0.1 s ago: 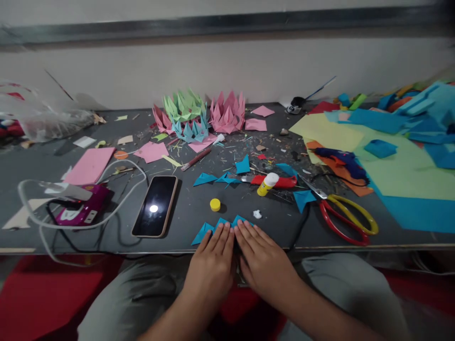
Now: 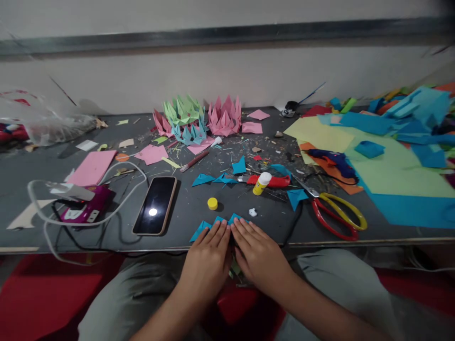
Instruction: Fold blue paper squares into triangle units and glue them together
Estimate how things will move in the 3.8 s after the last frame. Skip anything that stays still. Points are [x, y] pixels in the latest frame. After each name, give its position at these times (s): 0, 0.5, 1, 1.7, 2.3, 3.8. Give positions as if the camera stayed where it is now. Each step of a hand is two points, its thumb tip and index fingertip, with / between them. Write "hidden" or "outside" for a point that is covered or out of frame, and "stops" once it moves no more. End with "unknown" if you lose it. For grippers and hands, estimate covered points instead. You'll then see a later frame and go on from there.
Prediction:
strip of glued blue paper triangles: [216, 226] [225, 222] [230, 219] [199, 219] [200, 221] [214, 222]
red utility knife: [266, 180] [266, 180] [266, 180] [266, 180] [266, 175] [291, 218]
folded blue paper triangle unit: [224, 179] [224, 179] [224, 179] [224, 179] hidden [211, 193]
left hand: [223, 249]/[231, 229] [225, 229]/[230, 224] [231, 226]/[235, 222] [208, 230]/[218, 224] [212, 229]/[220, 221] [203, 191]/[210, 188]
right hand: [239, 247]/[230, 227] [239, 244]/[229, 230] [332, 206]/[325, 201] [292, 194]/[288, 191] [274, 182]/[266, 171] [304, 229]/[288, 210]

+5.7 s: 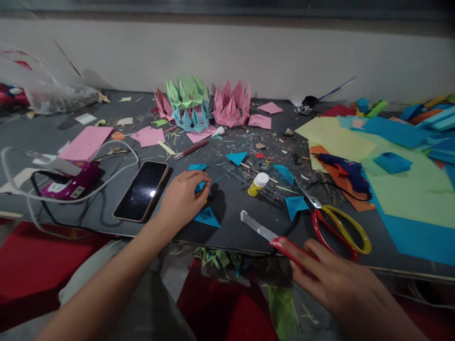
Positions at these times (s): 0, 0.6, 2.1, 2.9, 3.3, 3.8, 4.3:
red utility knife: [281, 244] [274, 240] [270, 246] [274, 243] stops
right hand: [309, 262]/[289, 266] [292, 257]/[273, 232] [293, 273]/[273, 244] [296, 265]/[275, 237] [297, 261]/[277, 235] stops

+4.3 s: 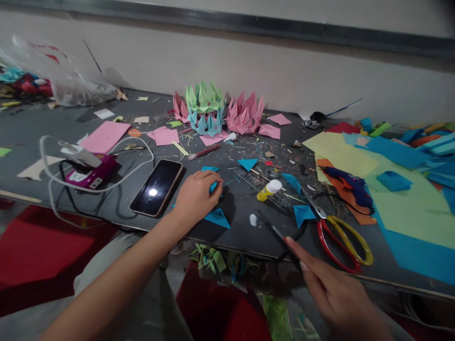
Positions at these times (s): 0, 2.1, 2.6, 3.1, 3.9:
right hand: [305, 266]/[287, 238] [301, 265]/[283, 243] [306, 268]/[285, 247] [302, 263]/[284, 241] [298, 271]/[282, 239]

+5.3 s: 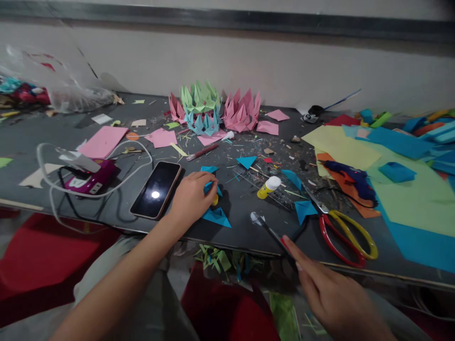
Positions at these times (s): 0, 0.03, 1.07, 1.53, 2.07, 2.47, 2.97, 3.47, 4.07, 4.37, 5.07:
red utility knife: [283, 243] [284, 244] [286, 246] [287, 247] [292, 242] [274, 236] [273, 239] [273, 240] [275, 240] [276, 243] [294, 254]
left hand: [215, 184]/[217, 185] [215, 184]/[217, 185] [215, 185]/[218, 184] [216, 183]/[218, 183] [218, 186]/[221, 186] [217, 190]/[219, 190] [219, 188]/[221, 188] [254, 226]/[259, 222] [255, 230]/[262, 222] [259, 234]/[264, 224] [276, 247]/[275, 237]

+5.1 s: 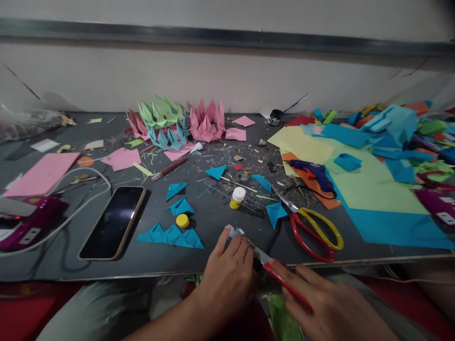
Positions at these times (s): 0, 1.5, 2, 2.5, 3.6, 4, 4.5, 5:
red utility knife: [271, 267] [271, 259] [263, 255] [256, 251] [272, 262] [257, 255] [275, 266] [248, 244]
left hand: [253, 263]/[252, 252] [269, 267]/[252, 237] [264, 279]/[248, 241] [250, 265]/[237, 234] [253, 275]/[247, 244] [247, 263]/[238, 237] [266, 288]/[254, 250] [235, 256]/[230, 229]
right hand: [293, 283]/[268, 260] [297, 284]/[275, 279] unknown

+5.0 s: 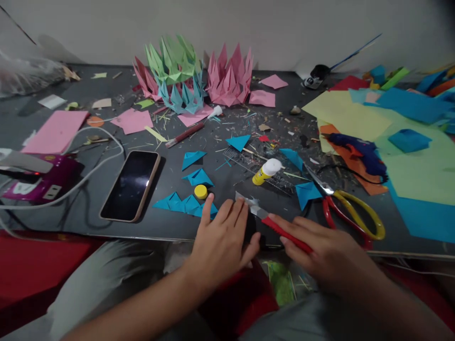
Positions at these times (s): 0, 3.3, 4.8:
red utility knife: [270, 221] hidden [294, 231]
left hand: [257, 231]/[252, 204] [308, 282]/[286, 226] [281, 304]/[273, 297]

